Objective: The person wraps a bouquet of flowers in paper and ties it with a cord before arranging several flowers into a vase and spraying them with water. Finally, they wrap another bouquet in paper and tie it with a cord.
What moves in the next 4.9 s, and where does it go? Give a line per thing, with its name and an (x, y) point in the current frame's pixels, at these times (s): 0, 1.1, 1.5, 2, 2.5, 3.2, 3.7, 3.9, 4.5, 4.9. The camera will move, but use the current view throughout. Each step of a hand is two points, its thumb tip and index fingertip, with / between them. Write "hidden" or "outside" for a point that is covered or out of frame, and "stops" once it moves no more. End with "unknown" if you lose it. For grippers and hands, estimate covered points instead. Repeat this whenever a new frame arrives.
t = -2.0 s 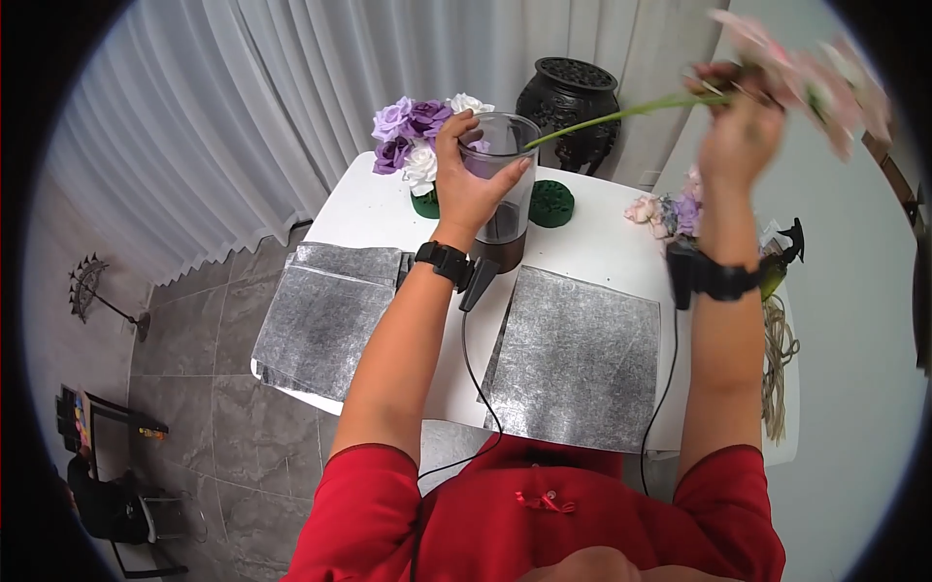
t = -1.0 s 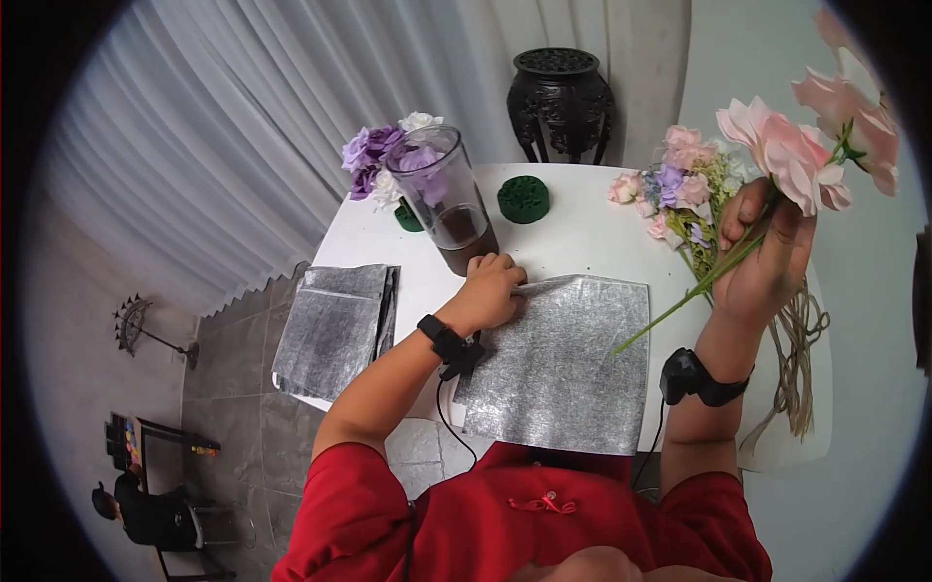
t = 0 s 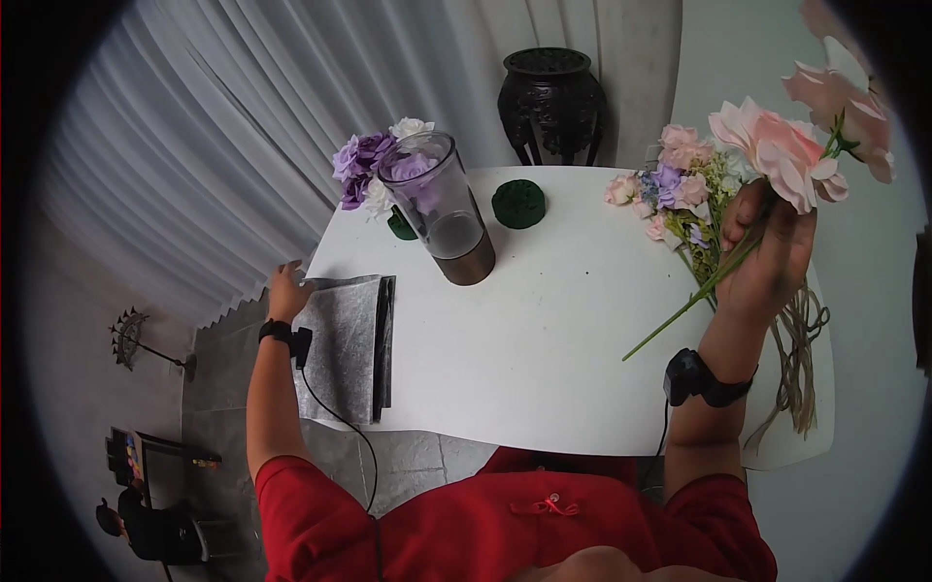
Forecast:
tall glass vase with brown base: (441, 211) (576, 283) (610, 287) (583, 302) (579, 298) (578, 260) (573, 254) stops
large pink rose stem: (779, 189) (899, 296) (912, 328) (879, 131) (551, 51) (448, 77) (476, 81) (481, 75) (438, 77) (434, 78)
left hand: (310, 284)/(299, 259) (588, 355)/(580, 293) (630, 262)/(597, 144) (611, 242)/(629, 179) (611, 211)/(618, 169) (559, 147)/(595, 163) (547, 145)/(575, 154) (548, 148)/(576, 155) stops
right hand: (796, 197)/(776, 161) (915, 308)/(902, 276) (914, 331)/(900, 303) (862, 120)/(856, 106) (563, 151)/(573, 111) (556, 273)/(621, 169) (711, 174)/(705, 162) (743, 206)/(753, 207) (755, 199)/(764, 198) (724, 231)/(747, 208)

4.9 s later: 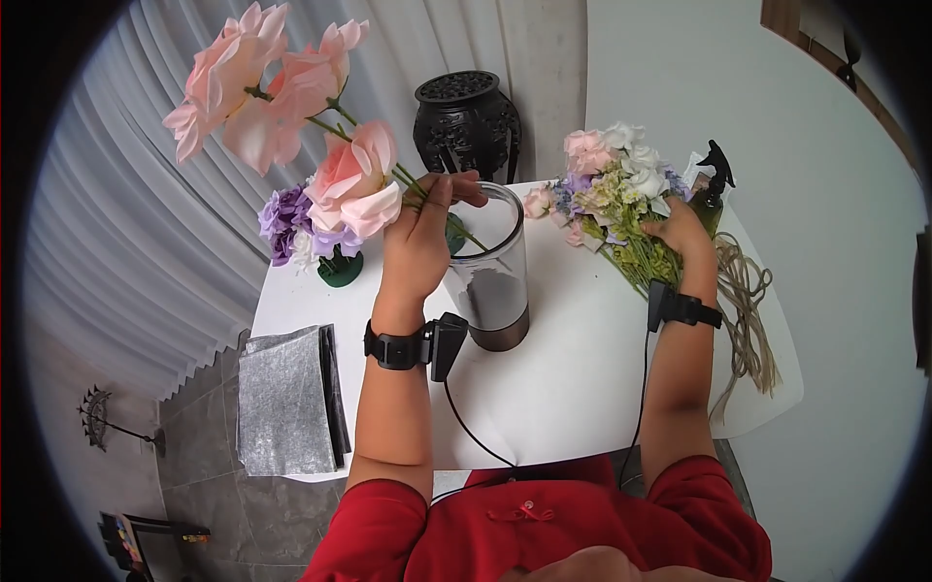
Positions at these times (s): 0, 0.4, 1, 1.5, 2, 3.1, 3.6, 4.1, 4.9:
large pink rose stem: (331, 134) (328, 136) (329, 135) (332, 126) (357, 124) (376, 120) (378, 120) (375, 122) (371, 130)
white rose stem: (641, 172) (635, 141) (814, 232) (454, 112) (446, 124) (441, 129) (440, 130) (442, 131) (434, 135)
pink roses with white daisies bunch: (606, 182) (606, 182) (606, 182) (606, 182) (601, 179) (681, 120) (579, 280) (781, 77) (600, 26)
left hand: (441, 178)/(474, 189) (444, 181)/(475, 187) (445, 181)/(475, 179) (445, 193)/(459, 186) (449, 209)/(462, 203) (455, 209)/(464, 213) (457, 211)/(464, 212) (458, 210)/(465, 212) (453, 209)/(456, 208)
right hand: (643, 222)/(665, 195) (664, 187)/(674, 174) (804, 233)/(782, 198) (491, 177)/(484, 142) (616, 199)/(635, 173) (678, 178)/(682, 175) (599, 332)/(614, 293) (739, 99)/(716, 94) (520, 39)/(508, 50)

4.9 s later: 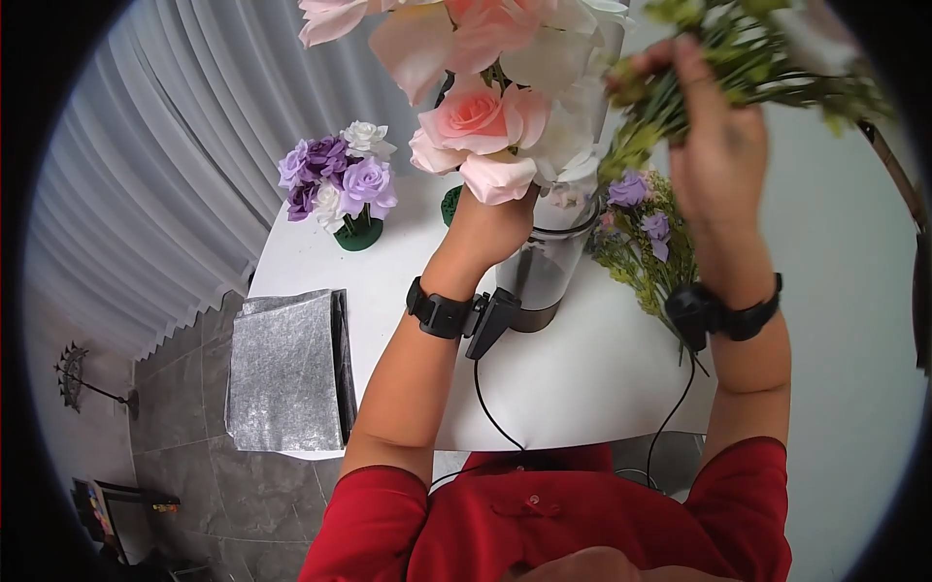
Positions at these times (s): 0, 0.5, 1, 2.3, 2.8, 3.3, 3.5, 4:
large pink rose stem: (459, 84) (451, 84) (452, 94) (449, 92) (449, 96) stops
white rose stem: (564, 105) (557, 110) (572, 119) (551, 119) (551, 124) stops
pink roses with white daisies bunch: (735, 65) (650, 88) (670, 95) (620, 116) stops
purple roses with blue daisies bunch: (641, 208) (641, 208) (641, 208) (628, 223) (652, 211) (612, 276) (609, 274) (660, 212)
left hand: (530, 182)/(534, 182) (532, 181)/(544, 175) (531, 188)/(543, 158) (528, 195)/(532, 181) stops
right hand: (678, 51)/(649, 52) (586, 150)/(573, 166) (647, 118)/(632, 101) (641, 296)/(657, 280) (672, 272)/(674, 273) (637, 312)/(654, 288) (639, 305)/(648, 286) (666, 261)/(682, 239)

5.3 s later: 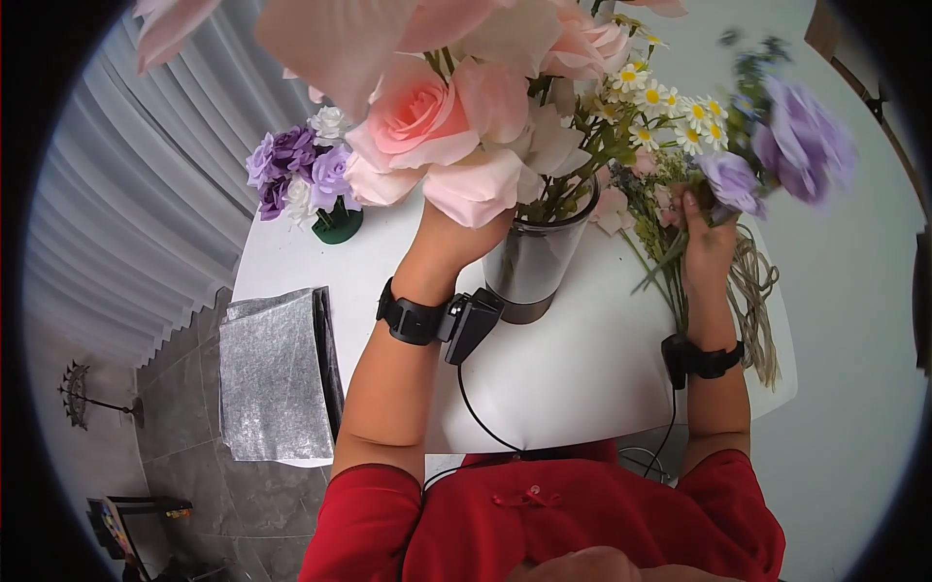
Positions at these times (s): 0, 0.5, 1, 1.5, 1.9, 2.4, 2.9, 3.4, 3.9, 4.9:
tall glass vase with brown base: (534, 253) (534, 253) (534, 253) (534, 253) (534, 253) (534, 253) (534, 253) (534, 253) (530, 259) (516, 248)
large pink rose stem: (400, 80) (398, 84) (411, 75) (408, 72) (419, 79) (409, 76) (378, 89) (371, 92) (310, 116) (320, 120)
white rose stem: (539, 105) (539, 106) (543, 100) (543, 102) (542, 104) (533, 115) (527, 130) (522, 145) (457, 120) (399, 80)
pink roses with white daisies bunch: (626, 87) (626, 87) (626, 87) (626, 87) (626, 87) (626, 87) (626, 87) (626, 87) (626, 87) outside
purple roses with blue daisies bunch: (765, 153) (773, 171) hidden (615, 22) (705, 115) (656, 97) (620, 86) (594, 74) (627, 111) (587, 95)
left hand: (503, 189)/(512, 179) (506, 190)/(514, 176) (512, 186)/(520, 160) (520, 181)/(525, 142) (520, 187)/(517, 150) (537, 199)/(525, 153) (532, 210)/(523, 154) (519, 197)/(516, 152) (524, 252)/(493, 175) (537, 289)/(482, 221)

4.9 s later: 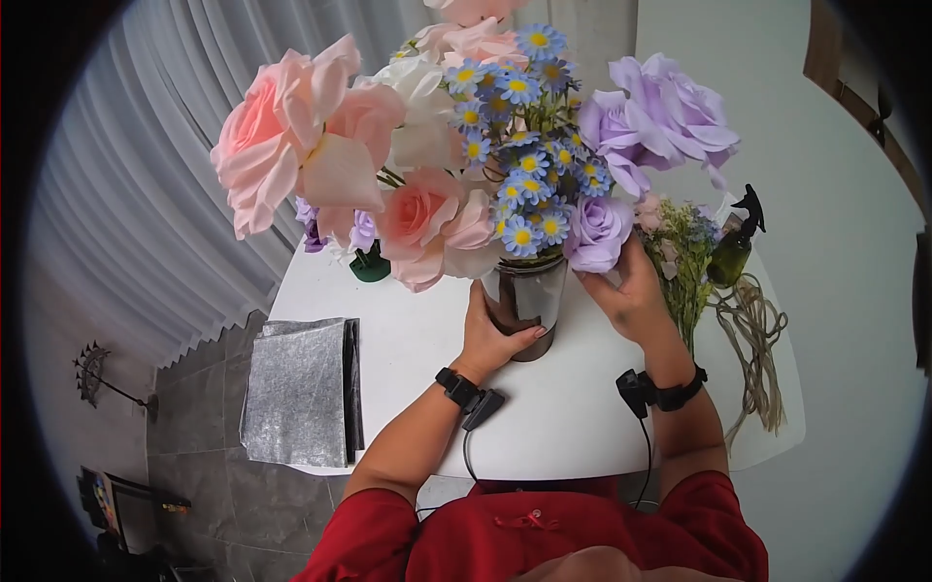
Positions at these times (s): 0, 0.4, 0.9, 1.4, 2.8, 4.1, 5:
tall glass vase with brown base: (526, 295) (522, 299) (484, 281) (408, 246) (412, 228) stops
large pink rose stem: (364, 175) (370, 170) (328, 169) (280, 167) (315, 145) stops
silver wrapping paper sheet: (297, 394) (297, 394) (297, 394) (297, 394) (297, 394) (460, 378) (513, 387)
white rose stem: (430, 145) (433, 142) (382, 142) (320, 139) (369, 154) stops
pink roses with white daisies bunch: (478, 65) (483, 55) (415, 58) (315, 75) hidden hidden hidden
purple roses with blue daisies bunch: (582, 160) (582, 161) (513, 139) (396, 118) (406, 112) stops
left hand: (540, 331)/(497, 270) (537, 339)/(493, 264) (503, 312)/(448, 256) (436, 272)/(376, 243) (410, 331)/(372, 292) (485, 340)/(478, 327) (491, 326)/(495, 302)
right hand: (580, 268)/(590, 225) (558, 313)/(567, 283) (572, 311)/(571, 289) (573, 300)/(567, 285) (576, 265)/(563, 267) (579, 263)/(563, 265) (568, 275)/(558, 272)

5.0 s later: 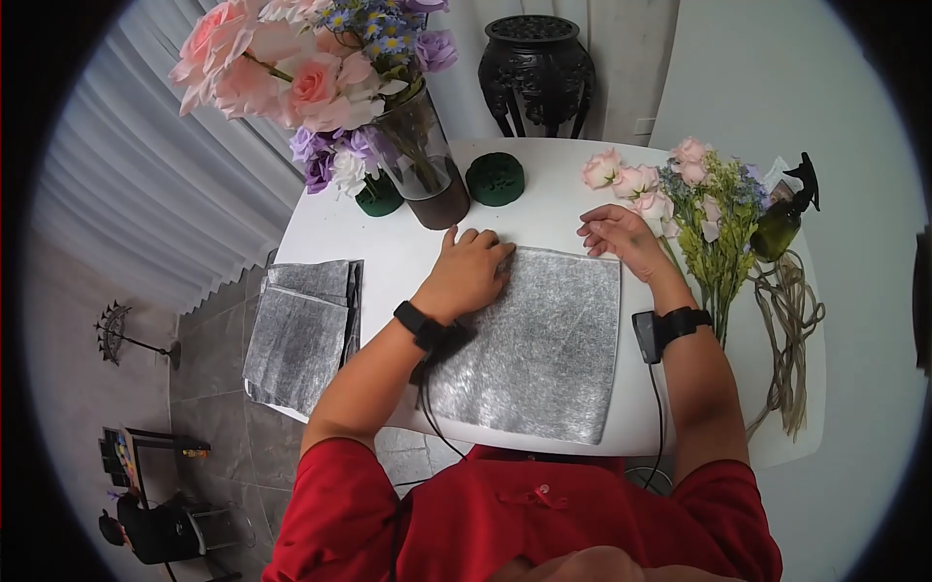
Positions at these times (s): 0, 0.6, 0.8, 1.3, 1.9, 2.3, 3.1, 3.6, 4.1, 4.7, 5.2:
silver wrapping paper sheet: (524, 343) (540, 355) (540, 355) (540, 355) (540, 355) (540, 355) (540, 355) (540, 355) (540, 355) (541, 355) (521, 356)
small pink rose bouquet with greenery: (654, 211) (654, 211) (654, 211) (710, 185) (792, 200) (887, 219) (579, 212) (567, 218) (561, 232) (558, 232) (554, 224)
left hand: (503, 275)/(510, 248) (546, 293)/(554, 279) (545, 296)/(552, 281) (541, 296)/(548, 283) (544, 295)/(549, 280) (545, 295)/(550, 280) (543, 295)/(549, 280) (541, 292)/(549, 267) (532, 288)/(555, 259) (533, 289)/(554, 260) (519, 265)/(536, 229)
right hand: (594, 223)/(584, 219) (580, 241)/(579, 236) (621, 236)/(626, 232) (719, 275)/(725, 277) (773, 286)/(770, 292) (784, 264)/(773, 266) (588, 293)/(585, 297) (571, 310)/(583, 287) (574, 312)/(590, 293) (581, 273)/(599, 279) (539, 281)/(548, 267)

